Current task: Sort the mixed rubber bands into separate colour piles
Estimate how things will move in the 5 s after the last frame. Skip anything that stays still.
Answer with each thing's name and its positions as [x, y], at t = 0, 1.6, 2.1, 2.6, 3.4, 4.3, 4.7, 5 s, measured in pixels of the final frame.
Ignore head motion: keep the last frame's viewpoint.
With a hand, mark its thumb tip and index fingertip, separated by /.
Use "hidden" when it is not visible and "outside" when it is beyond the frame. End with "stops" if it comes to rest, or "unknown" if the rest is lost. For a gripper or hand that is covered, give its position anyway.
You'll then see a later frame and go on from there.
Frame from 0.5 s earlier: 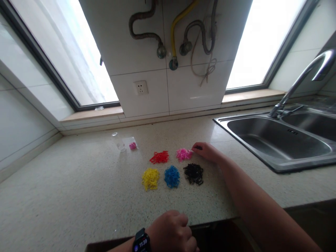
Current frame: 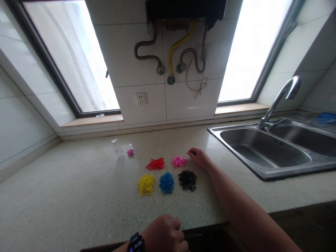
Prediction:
small clear plastic bottle: [117, 148] [117, 148] [117, 148] [117, 148] [117, 148] [110, 148] [139, 141] [144, 145]

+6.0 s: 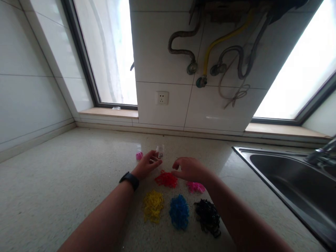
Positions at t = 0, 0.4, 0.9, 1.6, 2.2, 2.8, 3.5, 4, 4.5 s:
small clear plastic bottle: [159, 153] [161, 154] [161, 155] [161, 156] [165, 160] [166, 163] [165, 162] [163, 157] [157, 154]
bunch of red rubber bands: hidden hidden [173, 175] [172, 169] [180, 154] [175, 157] [168, 161] [165, 163] [161, 165]
left hand: [162, 162]/[159, 158] [162, 163]/[160, 158] [162, 163]/[160, 159] [163, 164]/[161, 159] [165, 169]/[163, 160] [166, 171]/[165, 161] [167, 170]/[165, 161] [165, 165]/[162, 159] [159, 157]/[159, 157]
right hand: [173, 173]/[174, 170] [172, 188]/[174, 174] [175, 180]/[175, 176] [175, 173]/[174, 171] [181, 157]/[182, 156] [179, 157]/[180, 158] [176, 156]/[173, 156] [178, 160]/[177, 159] [173, 180]/[174, 174]

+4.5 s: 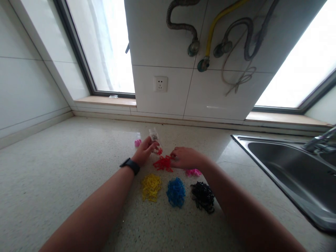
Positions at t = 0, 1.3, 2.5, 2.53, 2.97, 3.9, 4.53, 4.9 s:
small clear plastic bottle: [155, 141] [159, 142] [162, 146] [162, 146] [163, 146] [160, 142] stops
bunch of red rubber bands: hidden [166, 162] [173, 134] [173, 134] [169, 136] hidden hidden hidden
left hand: [157, 143]/[158, 144] [161, 147]/[157, 147] [164, 153]/[163, 146] [164, 154]/[163, 146] [165, 154]/[164, 146] [162, 148]/[159, 144] stops
right hand: [171, 165]/[173, 159] [171, 164]/[170, 163] [175, 134]/[174, 136] [175, 134]/[174, 136] [171, 137]/[170, 138] [167, 155]/[167, 151] [169, 165]/[166, 162] [169, 163]/[168, 162]

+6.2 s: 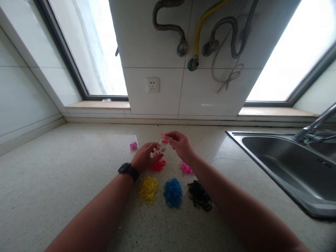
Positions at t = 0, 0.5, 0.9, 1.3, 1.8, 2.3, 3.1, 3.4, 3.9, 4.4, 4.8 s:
small clear plastic bottle: [160, 147] [159, 146] [159, 146] [149, 139] [148, 139] [151, 140] [152, 141] [156, 143] [156, 144] [155, 142] [154, 142]
single red rubber band: hidden [167, 177] [167, 177] [167, 177] [167, 177] [167, 177] [168, 171] [165, 140] hidden hidden hidden
left hand: [162, 155]/[160, 149] [161, 155]/[160, 148] [160, 154]/[158, 148] [152, 143]/[149, 141] [152, 143]/[149, 140] [153, 145]/[150, 143] [154, 146]/[151, 143] [158, 150]/[156, 145] [159, 151]/[156, 143] [156, 148]/[154, 141] [156, 148]/[154, 141]
right hand: [166, 137]/[165, 137] [164, 139]/[163, 138] [166, 137]/[164, 137] [165, 166]/[165, 165] [167, 179]/[168, 177] [168, 180]/[172, 179] [173, 173]/[172, 172] [166, 143]/[167, 143] [168, 138]/[167, 138] [164, 166]/[162, 163] [165, 165]/[166, 164]

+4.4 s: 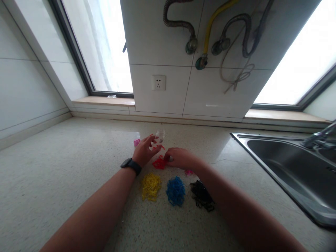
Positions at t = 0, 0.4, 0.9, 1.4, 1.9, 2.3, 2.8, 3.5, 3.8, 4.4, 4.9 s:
small clear plastic bottle: [159, 140] [158, 140] [157, 140] [161, 144] [162, 145] [162, 145] [162, 143] [166, 142] [175, 137] [177, 141] [177, 140]
bunch of red rubber bands: [165, 160] [165, 162] [166, 148] [174, 137] [172, 139] [170, 138] hidden hidden hidden hidden hidden
left hand: [160, 146]/[158, 139] [160, 146]/[158, 139] [160, 146]/[158, 138] [163, 150]/[161, 142] [164, 151]/[162, 143] [164, 151]/[162, 143] [164, 150]/[163, 143] [163, 146]/[167, 140] [160, 145]/[162, 138] [155, 144]/[158, 142] [155, 145]/[158, 143]
right hand: [167, 164]/[165, 161] [168, 164]/[169, 162] [169, 151]/[169, 151] [178, 140]/[177, 139] [176, 139]/[173, 140] [172, 140]/[167, 139] [171, 139]/[168, 134] [163, 153]/[161, 144] [174, 146]/[173, 140] [178, 148]/[175, 144] [179, 145]/[175, 142]

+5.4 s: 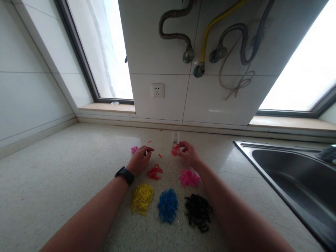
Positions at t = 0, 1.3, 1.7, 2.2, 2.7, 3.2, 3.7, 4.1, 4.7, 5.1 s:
single red rubber band: [150, 141] [150, 141] [150, 141] [150, 141] [150, 142] [162, 155] [162, 156] [162, 155] [162, 154] [156, 163]
single red rubber band: [160, 155] [160, 155] [160, 155] [160, 155] [160, 155] [163, 156] [164, 157] [163, 156] [164, 155] [157, 164]
left hand: [151, 152]/[154, 151] [151, 153]/[154, 152] [151, 153]/[154, 152] [152, 148]/[150, 144] [152, 141]/[150, 138] [162, 155]/[163, 156] [161, 155]/[162, 156] [161, 154]/[161, 155] [161, 155]/[162, 156] [155, 163]/[155, 164]

